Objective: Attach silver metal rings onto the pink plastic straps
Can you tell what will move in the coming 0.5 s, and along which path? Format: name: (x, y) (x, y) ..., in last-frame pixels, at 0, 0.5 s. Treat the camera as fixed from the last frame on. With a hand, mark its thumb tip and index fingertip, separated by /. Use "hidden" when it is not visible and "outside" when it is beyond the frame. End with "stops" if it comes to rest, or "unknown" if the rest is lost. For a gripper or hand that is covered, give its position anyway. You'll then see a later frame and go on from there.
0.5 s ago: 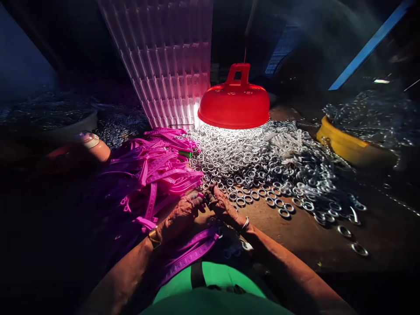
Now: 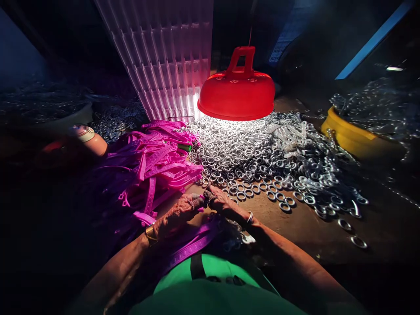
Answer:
left hand: (207, 202)/(211, 208) (206, 204)/(197, 215)
right hand: (204, 196)/(206, 198) (206, 213)/(202, 208)

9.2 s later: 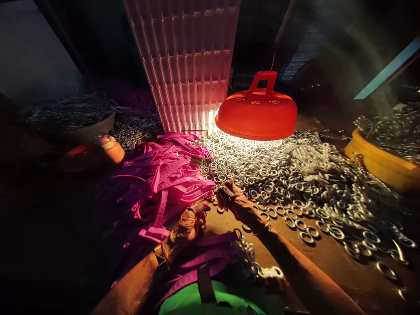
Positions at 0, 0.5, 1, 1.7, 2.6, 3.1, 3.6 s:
pink plastic strap: hidden (205, 215) (203, 222) (221, 279) (214, 257) (217, 276) (222, 289)
silver metal ring: (219, 192) (217, 203) (212, 210) (224, 265) hidden hidden hidden
right hand: (219, 188)/(222, 190) (212, 208)/(215, 211) (211, 214)/(210, 215) (220, 298)/(217, 275) unknown

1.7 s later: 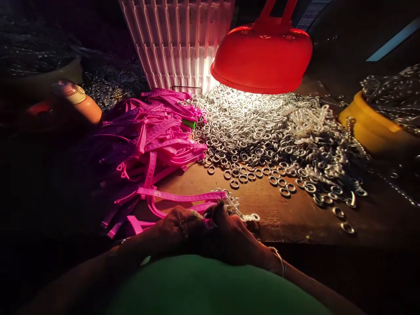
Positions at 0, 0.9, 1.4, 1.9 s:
pink plastic strap: (207, 222) (202, 206) (204, 221) (208, 229)
left hand: (206, 220)/(200, 237) (204, 202)/(191, 212) (205, 213)/(190, 226) (208, 230)/(200, 247)

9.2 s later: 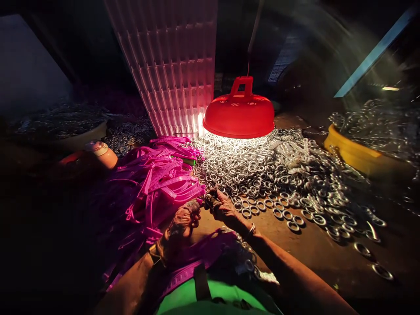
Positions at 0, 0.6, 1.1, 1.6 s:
pink plastic strap: (194, 213) (197, 211) (198, 210) (206, 235)
silver metal ring: (209, 200) (207, 203) (209, 209) (214, 223)
left hand: (203, 211)/(206, 205) (201, 212)/(204, 210) (206, 208)/(205, 214) (211, 226)/(205, 235)
right hand: (206, 198)/(207, 199) (206, 202)/(204, 204) (206, 200)/(209, 208) (213, 223)/(215, 226)

